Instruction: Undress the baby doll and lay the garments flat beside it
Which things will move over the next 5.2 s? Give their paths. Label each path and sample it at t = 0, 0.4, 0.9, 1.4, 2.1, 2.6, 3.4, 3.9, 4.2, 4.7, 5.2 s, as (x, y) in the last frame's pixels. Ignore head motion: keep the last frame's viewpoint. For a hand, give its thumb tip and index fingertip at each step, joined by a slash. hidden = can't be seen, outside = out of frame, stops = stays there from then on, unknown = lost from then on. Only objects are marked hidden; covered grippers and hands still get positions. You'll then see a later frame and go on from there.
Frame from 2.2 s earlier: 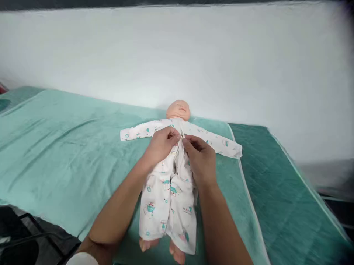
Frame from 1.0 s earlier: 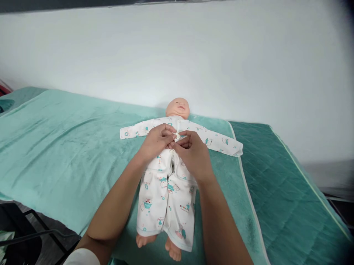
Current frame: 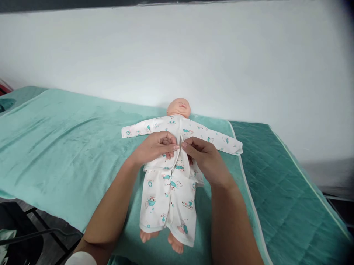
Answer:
white baby shirt with teal print: (178, 134) (179, 134) (178, 134) (178, 135) (176, 135) (174, 141) stops
left hand: (183, 147)/(175, 147) (181, 145)/(177, 147) (182, 146)/(173, 149) (177, 149)/(176, 145) (172, 151)/(172, 147) (162, 131)/(167, 127) (163, 129)/(167, 124) (147, 135)/(153, 123) (129, 136)/(132, 124) (125, 137)/(127, 125) (146, 191)/(155, 185)
right hand: (181, 142)/(184, 153) (182, 140)/(182, 152) (182, 140)/(180, 151) (181, 140)/(180, 148) (178, 145)/(180, 147) (180, 142)/(181, 129) (175, 131)/(177, 119) (179, 129)/(178, 117) (215, 150)/(222, 138) (204, 164)/(206, 147) (184, 223)/(182, 206)

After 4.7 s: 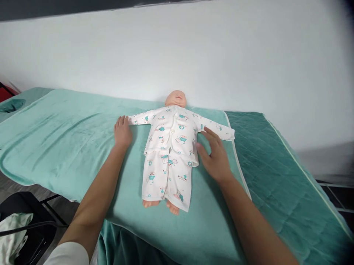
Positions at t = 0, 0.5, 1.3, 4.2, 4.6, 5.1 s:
cream garment with green print: (13, 234) (13, 234) (13, 234) hidden hidden (198, 193)
left hand: (127, 128)/(129, 117) (147, 168)/(154, 163) (150, 198)/(153, 195) unknown
right hand: (197, 145)/(199, 131) (179, 192)/(177, 177) (171, 202)/(169, 196) (168, 219)/(170, 201) (103, 262)/(130, 185) unknown

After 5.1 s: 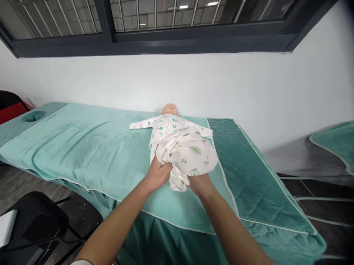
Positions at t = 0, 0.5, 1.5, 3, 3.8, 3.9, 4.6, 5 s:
cream garment with green print: (185, 155) (194, 145) (206, 133) stops
left hand: (176, 158)/(174, 140) (154, 153)/(157, 148) (170, 116)/(173, 114) (169, 116)/(173, 114) (170, 117)/(174, 117) (170, 117)/(174, 116) (170, 118)/(172, 116) (170, 120)/(171, 121)

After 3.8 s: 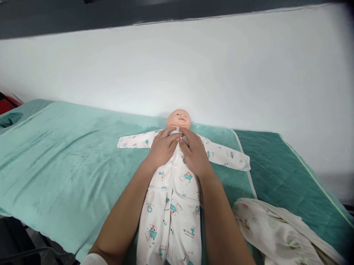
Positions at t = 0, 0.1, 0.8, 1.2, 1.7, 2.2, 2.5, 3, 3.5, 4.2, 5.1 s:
white baby shirt with teal print: (177, 157) (178, 157) (179, 156) (181, 158) (176, 164) (177, 163) (180, 163) (181, 163) (180, 163) (176, 162) (174, 171)
left hand: (178, 138)/(184, 136) (178, 138)/(184, 135) (177, 140)/(181, 137) (177, 146)/(179, 147) (179, 150)/(178, 152) (175, 150)/(177, 151) (176, 151)/(177, 152) (176, 149)/(177, 152) (177, 149)/(177, 149) (176, 148)/(179, 148) (178, 157)/(178, 159)
right hand: (182, 140)/(178, 129) (182, 139)/(178, 130) (186, 141)/(183, 134) (187, 143)/(181, 140) (184, 151)/(183, 150) (182, 150)/(181, 150) (182, 150)/(181, 150) (182, 150)/(180, 151) (182, 149)/(180, 151) (180, 150)/(173, 152) (185, 158)/(187, 166)

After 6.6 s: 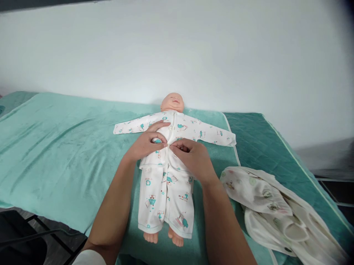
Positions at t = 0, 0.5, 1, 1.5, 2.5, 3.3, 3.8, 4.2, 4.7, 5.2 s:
white baby shirt with teal print: (171, 137) (172, 135) (199, 141) (197, 152) (202, 129) (147, 146) (143, 149) (203, 154) (203, 146) (201, 149)
baby doll: (169, 152) (169, 152) (169, 152) (169, 152) (167, 152) (176, 146) (171, 150) stops
left hand: (168, 144)/(168, 147) (172, 147)/(171, 145) (124, 118)/(123, 122) (150, 120)/(153, 115) (142, 121)/(146, 120) (135, 129)/(141, 122) (146, 127)/(145, 118) (140, 125)/(140, 120) (136, 126)/(135, 120) (185, 122)/(190, 122)
right hand: (173, 146)/(171, 151) (168, 145)/(173, 150) (214, 135)/(218, 133) (191, 118)/(187, 116) (148, 122)/(148, 121) (163, 114)/(159, 113) (154, 119)/(151, 116) (196, 125)/(197, 119) (205, 124)/(201, 120) (202, 124)/(201, 122)

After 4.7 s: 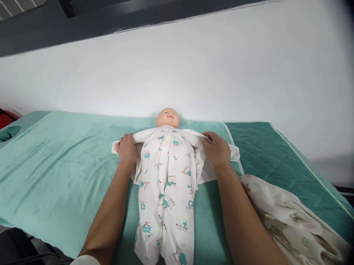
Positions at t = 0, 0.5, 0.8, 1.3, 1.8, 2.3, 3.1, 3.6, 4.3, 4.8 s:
white baby shirt with teal print: (204, 163) (201, 166) (201, 164) (204, 162) (200, 159) (198, 160) (199, 163) (212, 164) stops
baby doll: (166, 168) (169, 169) (167, 167) (166, 164) (160, 165) (155, 166) (160, 166) (162, 168) (165, 166) (164, 161)
left hand: (134, 142)/(134, 136) (180, 140)/(186, 139) (198, 144)/(198, 144) (197, 143)/(198, 142) (190, 137)/(194, 135) (180, 133)/(186, 130) (193, 140)/(197, 135) (150, 137)/(151, 134) (144, 140)/(146, 138) (146, 136)/(147, 135)
right hand: (204, 140)/(200, 135) (201, 139)/(201, 136) (206, 140)/(204, 139) (207, 139)/(205, 141) (210, 138)/(208, 139) (210, 141)/(209, 136) (221, 136)/(216, 130) (183, 139)/(180, 135) (178, 137)/(175, 130) (175, 132)/(176, 130)

